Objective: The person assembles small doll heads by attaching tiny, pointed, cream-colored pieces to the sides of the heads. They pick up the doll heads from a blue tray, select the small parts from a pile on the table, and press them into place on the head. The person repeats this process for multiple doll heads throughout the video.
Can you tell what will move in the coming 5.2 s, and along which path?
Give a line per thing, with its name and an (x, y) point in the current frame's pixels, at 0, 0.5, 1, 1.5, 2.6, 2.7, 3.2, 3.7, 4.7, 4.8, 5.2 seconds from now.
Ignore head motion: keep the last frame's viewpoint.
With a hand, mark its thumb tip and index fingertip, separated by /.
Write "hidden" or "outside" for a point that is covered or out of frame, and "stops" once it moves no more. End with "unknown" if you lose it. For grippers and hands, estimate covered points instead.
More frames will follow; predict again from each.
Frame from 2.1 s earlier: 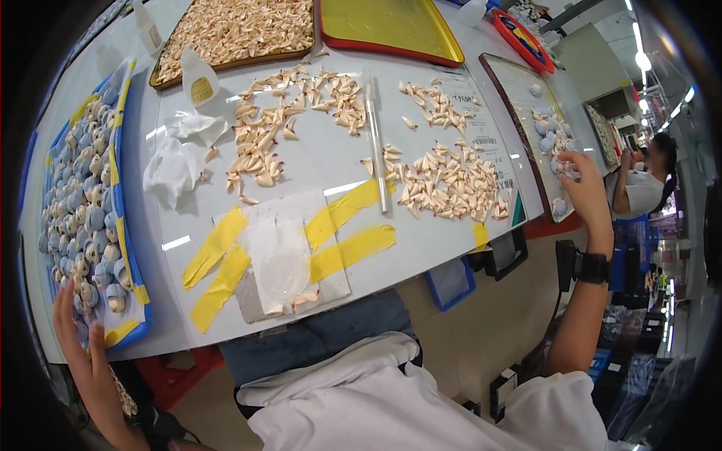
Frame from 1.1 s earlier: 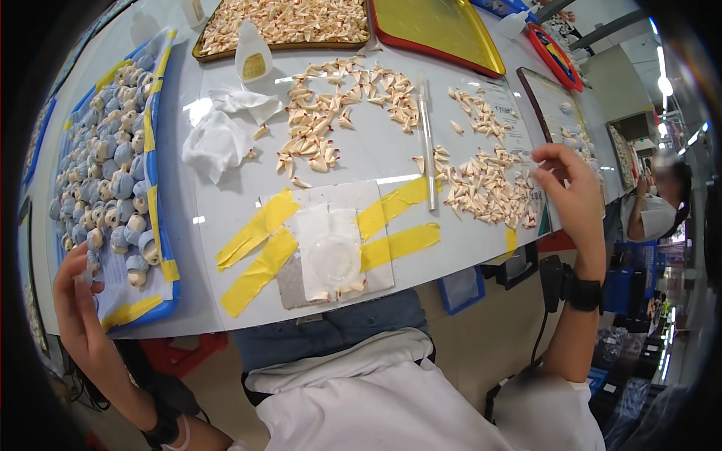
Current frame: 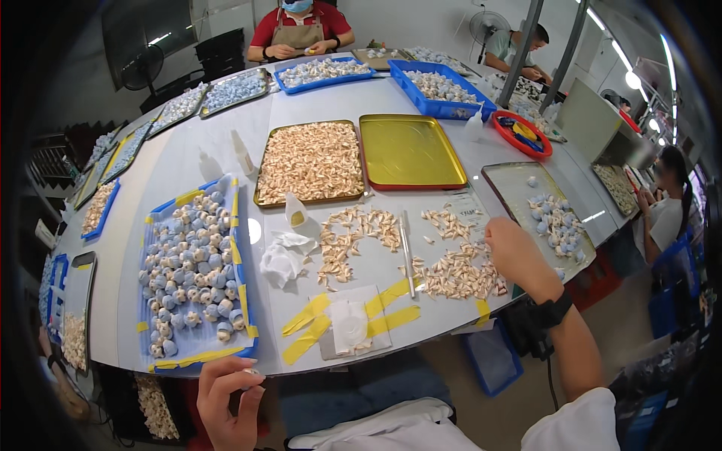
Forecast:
blue-haired doll head: (250, 374) (251, 382) (291, 359) (286, 372) (306, 363) (310, 358) (323, 371) (348, 379) (302, 365) (306, 368) (300, 372)
pointed cream ear piece: hidden hidden hidden (477, 236) (391, 299) (381, 314) (350, 327) (335, 342) (305, 371) (308, 374) (302, 378)
left hand: (257, 385)/(253, 380) (261, 394)/(256, 390) (297, 375)/(288, 369) (293, 383)/(282, 379) (311, 376)/(301, 346) (318, 370)/(305, 346) (337, 395)/(321, 357) (362, 401)/(334, 369) (324, 380)/(301, 350) (327, 381)/(303, 351) (322, 386)/(297, 355)
right hand: (495, 241)/(495, 236) (497, 239)/(497, 227) (471, 247)/(471, 242) (480, 241)/(479, 234) (397, 305)/(397, 291) (390, 312)/(384, 301) (359, 330)/(353, 321) (360, 368)/(348, 366) (396, 249)/(396, 242) (390, 244)/(387, 237) (386, 240)/(382, 236)

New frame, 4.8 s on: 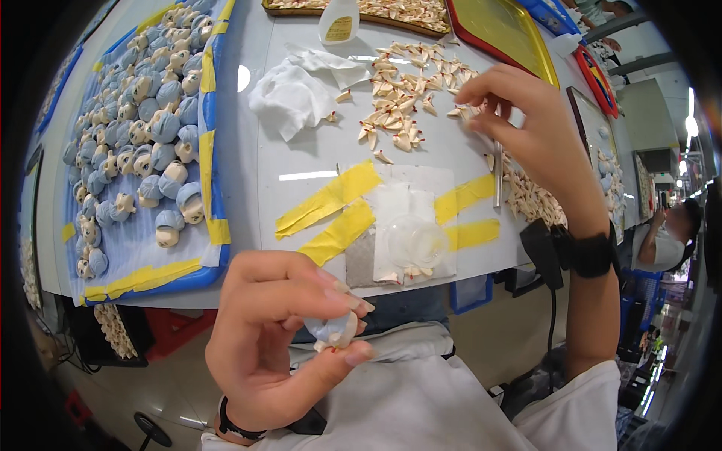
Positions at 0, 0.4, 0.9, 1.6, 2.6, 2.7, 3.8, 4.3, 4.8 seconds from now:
blue-haired doll head: (333, 327) (320, 335) (309, 329) (370, 318) (390, 352) (400, 353) hidden hidden hidden
blue-haired doll head: (168, 227) (168, 227) (168, 227) (168, 227) (168, 227) (168, 227) hidden (124, 213) (254, 320)
pointed cream ear piece: (337, 342) (324, 348) (313, 344) hidden hidden hidden hidden hidden hidden
pointed cream ear piece: hidden hidden (512, 143) (441, 240) (417, 357) (424, 356) hidden hidden hidden
left hand: (366, 347)/(334, 299) (355, 355)/(320, 306) (351, 365)/(303, 301) (390, 385)/(360, 310) (422, 390)/(383, 331) (430, 387)/(396, 334) (150, 231)/(152, 179) (129, 218)/(127, 193) (285, 366)/(227, 282)
right hand: (482, 119)/(482, 108) (473, 111)/(473, 103) (525, 166)/(527, 143) (472, 248)/(474, 242) (424, 387)/(446, 327) (429, 398)/(454, 317) (558, 184)/(557, 170) (585, 164)/(581, 152) (572, 221)/(585, 208)

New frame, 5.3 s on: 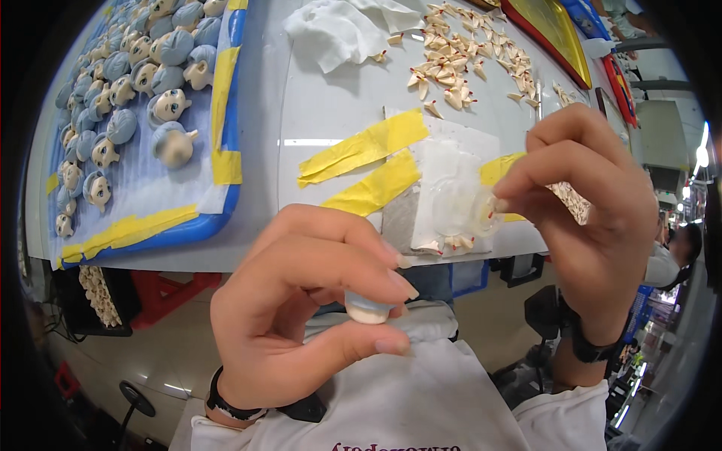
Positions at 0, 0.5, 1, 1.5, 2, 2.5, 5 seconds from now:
blue-haired doll head: (370, 302) (405, 309) (443, 335) (377, 296) (356, 299) (379, 306) (621, 220)
pointed cream ear piece: (495, 205) (513, 264) (462, 351) (396, 316) (371, 323) (387, 328) hidden
left hand: (410, 363)/(369, 279) (420, 361)/(409, 270) (447, 355)/(440, 305) (406, 344)/(365, 254) (386, 351)/(339, 263) (429, 367)/(372, 259) (82, 145)/(73, 111)
right hand: (526, 206)/(528, 192) (513, 256)/(543, 251) (490, 302)/(491, 333) (542, 103)/(541, 94) (612, 179)/(608, 161) (611, 214)/(608, 204) (622, 221)/(622, 207)

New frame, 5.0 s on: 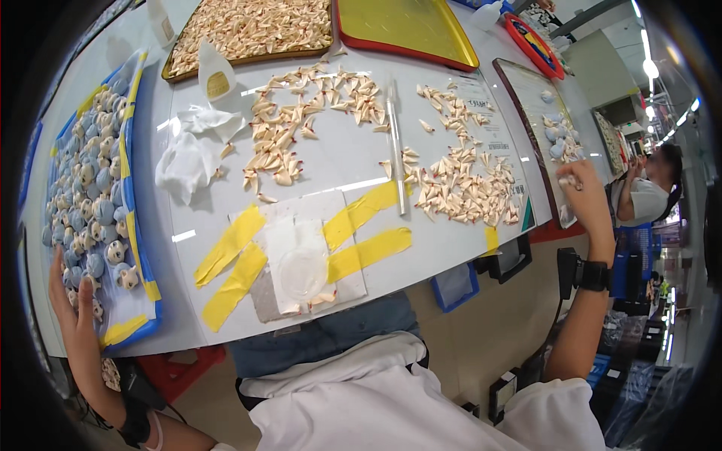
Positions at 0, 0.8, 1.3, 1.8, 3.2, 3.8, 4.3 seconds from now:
blue-haired doll head: hidden (97, 282) (100, 363) (205, 357) (254, 344) (302, 368) (249, 347)
pointed cream ear piece: hidden hidden hidden hidden (315, 281) (298, 376) (263, 353)
left hand: (75, 279)/(59, 253) (104, 300)/(94, 273) (134, 381)/(113, 346) (235, 389)/(209, 341) (265, 378)/(237, 317) (304, 394)/(272, 349) (293, 382)/(231, 326)
right hand: (569, 183)/(563, 169) (492, 160)/(498, 153) (550, 143)/(543, 128) (431, 198)/(430, 181) (341, 265)/(318, 256) (314, 356)/(303, 369) (389, 207)/(390, 188)

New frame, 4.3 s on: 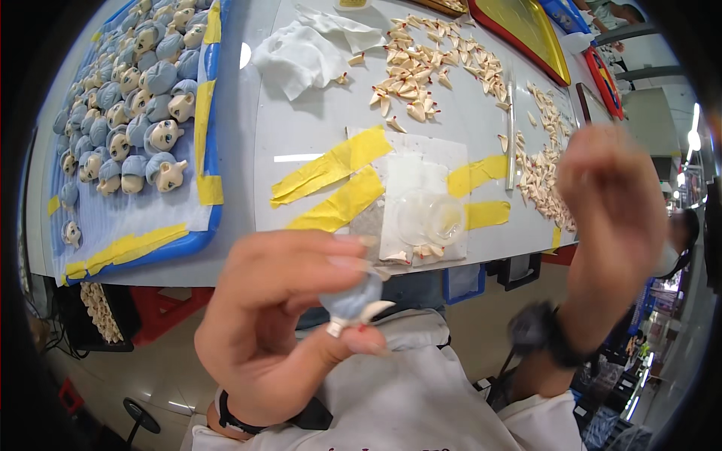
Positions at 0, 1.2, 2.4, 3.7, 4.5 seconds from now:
blue-haired doll head: (352, 299) (346, 323) (359, 310) (382, 330) (376, 309)
pointed cream ear piece: (376, 309) (331, 326) hidden (353, 330) hidden
pointed cream ear piece: hidden hidden (501, 212) (415, 334) hidden
left hand: (399, 349)/(339, 266) (383, 380)/(324, 254) (394, 373)/(369, 340) (411, 379)/(368, 283) (410, 355)/(387, 309)
right hand: (545, 178)/(555, 161) (575, 204)/(577, 184) (502, 227)/(520, 212) (420, 336)/(455, 324) (400, 368)/(440, 277)

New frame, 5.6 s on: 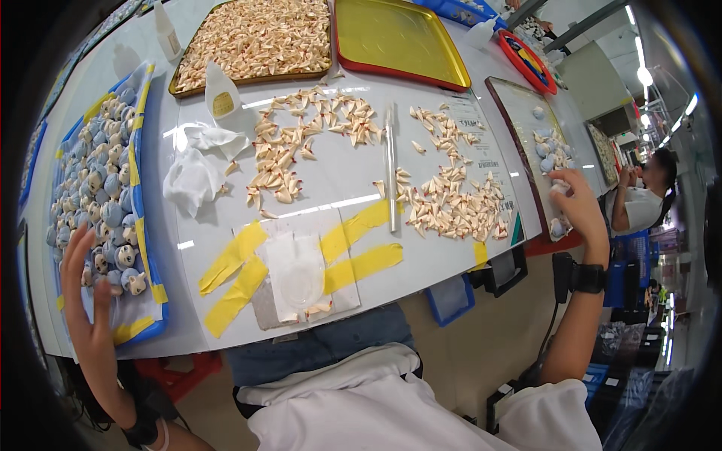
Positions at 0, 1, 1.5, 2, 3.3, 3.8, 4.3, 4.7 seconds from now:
blue-haired doll head: hidden hidden (96, 306) (141, 365) (220, 360) (265, 372) (285, 391) hidden
pointed cream ear piece: hidden hidden (478, 197) (387, 233) (340, 350) (336, 388) (306, 394) hidden
left hand: (98, 278)/(92, 239) (112, 293)/(105, 268) (117, 308)/(101, 292) (195, 384)/(151, 353) (258, 379)/(236, 332) (295, 396)/(276, 329) (314, 404)/(285, 373) (322, 381)/(292, 371)
right hand: (560, 193)/(558, 177) (450, 148)/(442, 138) (490, 201)/(490, 188) (395, 237)/(401, 216) (330, 365)/(371, 329) (317, 411)/(363, 367) (319, 376)/(318, 390) (324, 364)/(318, 383)

